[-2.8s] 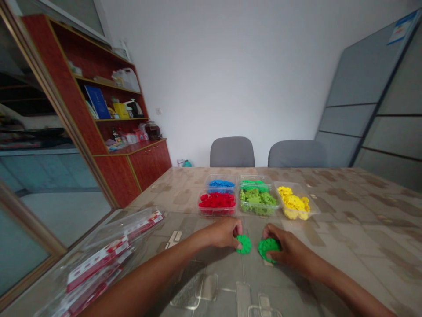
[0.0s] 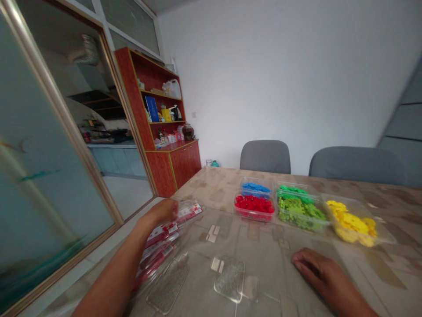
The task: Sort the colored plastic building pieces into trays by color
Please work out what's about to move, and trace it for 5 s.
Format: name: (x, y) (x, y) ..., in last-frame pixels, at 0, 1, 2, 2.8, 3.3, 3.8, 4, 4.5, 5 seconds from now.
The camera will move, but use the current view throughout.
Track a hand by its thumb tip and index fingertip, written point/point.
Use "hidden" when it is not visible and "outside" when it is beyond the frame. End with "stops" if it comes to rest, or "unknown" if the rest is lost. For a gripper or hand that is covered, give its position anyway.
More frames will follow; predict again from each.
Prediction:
clear tray of yellow pieces: (352, 225) (352, 225) (348, 222) (352, 225) (413, 313) (328, 310) (327, 313) (318, 314) (312, 305)
plain clear plastic lid: (168, 222) (202, 195) (302, 263) (179, 221) (201, 224) (201, 224) (201, 224) (201, 224) (196, 225)
left hand: (179, 214)/(177, 210) (202, 205)/(206, 206) (301, 284)/(289, 288) (194, 234)/(194, 231) (250, 256)/(256, 242) outside/(306, 262) outside/(308, 265) outside/(301, 267) (213, 244)/(230, 220)
right hand: (294, 261)/(296, 273) (300, 251)/(302, 264) (363, 217)/(364, 217) (369, 215)/(368, 224) (404, 271)/(406, 281) outside/(313, 263) outside/(311, 269) outside/(304, 269) outside/(310, 268)

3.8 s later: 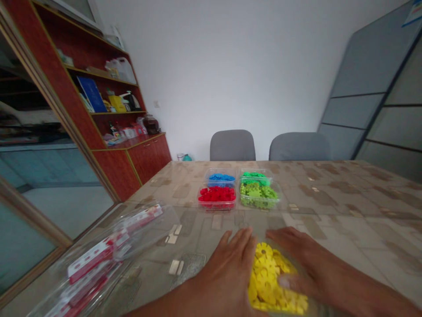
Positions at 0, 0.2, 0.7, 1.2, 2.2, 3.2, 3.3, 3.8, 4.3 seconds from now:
clear tray of yellow pieces: (274, 280) (272, 284) (266, 287) (262, 280) (262, 280) (277, 289) (279, 289) (279, 290) (272, 286)
plain clear plastic lid: (150, 231) (150, 231) (150, 231) (145, 233) (162, 231) (278, 281) (278, 281) (280, 286) (274, 278)
left hand: outside/(260, 241) outside/(260, 244) outside/(255, 247) (173, 247)/(193, 216) (171, 246)/(181, 208) outside/(283, 256) outside/(284, 257) outside/(285, 263) outside/(262, 239)
right hand: (282, 284)/(265, 240) outside/(262, 247) outside/(256, 249) (281, 299)/(263, 245) (284, 260)/(271, 235) (278, 237)/(287, 257) (280, 236)/(288, 258) (286, 239)/(283, 256) (284, 311)/(269, 246)

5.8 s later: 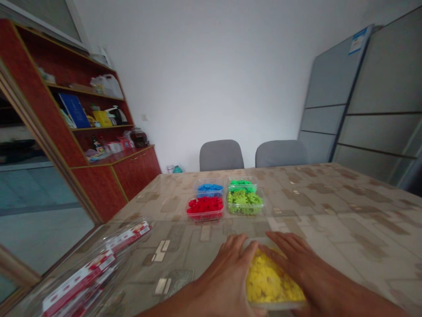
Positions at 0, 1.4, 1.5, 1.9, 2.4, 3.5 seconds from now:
clear tray of yellow pieces: (272, 280) (344, 199) (343, 197) (341, 196) (328, 195) (328, 195)
plain clear plastic lid: (272, 271) (345, 191) (344, 190) (344, 188) (326, 187) (326, 187)
left hand: outside/(260, 246) (354, 234)/(342, 209) (353, 235)/(342, 209) (350, 285)/(345, 246) (247, 282)/(259, 270) (187, 207)/(186, 200)
right hand: (298, 305)/(260, 250) (358, 206)/(346, 203) (358, 207)/(345, 203) (349, 201)/(339, 193) (257, 204)/(248, 201) (223, 214)/(217, 217)

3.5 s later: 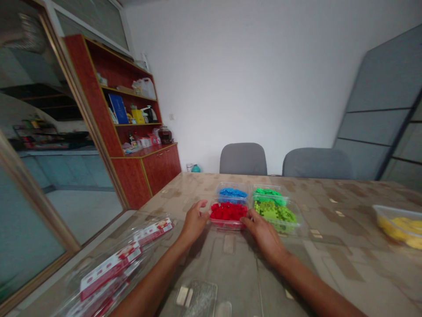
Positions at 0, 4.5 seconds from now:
left hand: (210, 211)/(209, 203) (147, 223)/(145, 225)

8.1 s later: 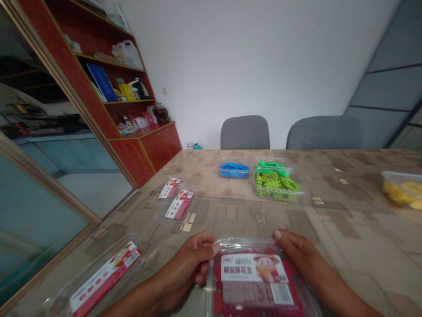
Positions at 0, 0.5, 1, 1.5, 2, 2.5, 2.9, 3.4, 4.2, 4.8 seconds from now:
clear tray of red pieces: (256, 285) (259, 282) (260, 283) (251, 280) (250, 274) (254, 265) (338, 260) (362, 207) (375, 204) (373, 203)
clear lid with red and white label: (255, 276) (257, 275) (258, 276) (250, 274) (249, 267) (254, 261) (335, 245) (362, 199) (376, 196) (372, 194)
left hand: (225, 244)/(215, 252) (241, 288)/(243, 239) (249, 310)/(245, 243) (234, 283)/(248, 253) (233, 279)/(247, 252) unknown
right hand: (273, 231)/(284, 255) (269, 233)/(283, 255) (271, 235)/(281, 258) (270, 282)/(251, 257) (267, 280)/(251, 255) (278, 272)/(259, 249) (373, 291)/(339, 227) outside/(412, 195) outside (298, 230)/(288, 233)

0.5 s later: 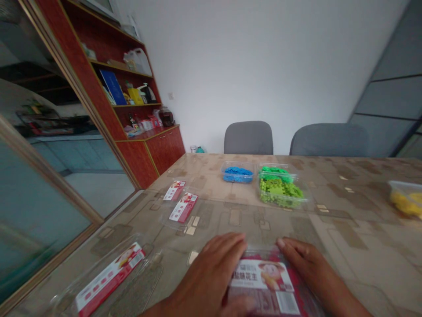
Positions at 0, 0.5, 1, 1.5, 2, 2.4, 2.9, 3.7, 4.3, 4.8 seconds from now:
clear tray of red pieces: (264, 289) (265, 291) (255, 288) (254, 281) (258, 272) (344, 270) (368, 217) (382, 214) stops
clear lid with red and white label: (261, 282) (262, 283) (254, 280) (253, 274) (258, 268) (341, 254) (368, 209) (383, 205) (378, 204) (378, 204)
left hand: (245, 295)/(247, 244) outside/(249, 249) (238, 290)/(251, 259) (236, 286)/(251, 258) unknown
right hand: (274, 240)/(288, 263) (275, 241)/(285, 265) (274, 290)/(255, 263) (271, 288)/(255, 261) (282, 280)/(263, 255) (381, 305)/(345, 236) outside/(419, 206) outside (302, 237)/(293, 240) (299, 204)/(296, 193)

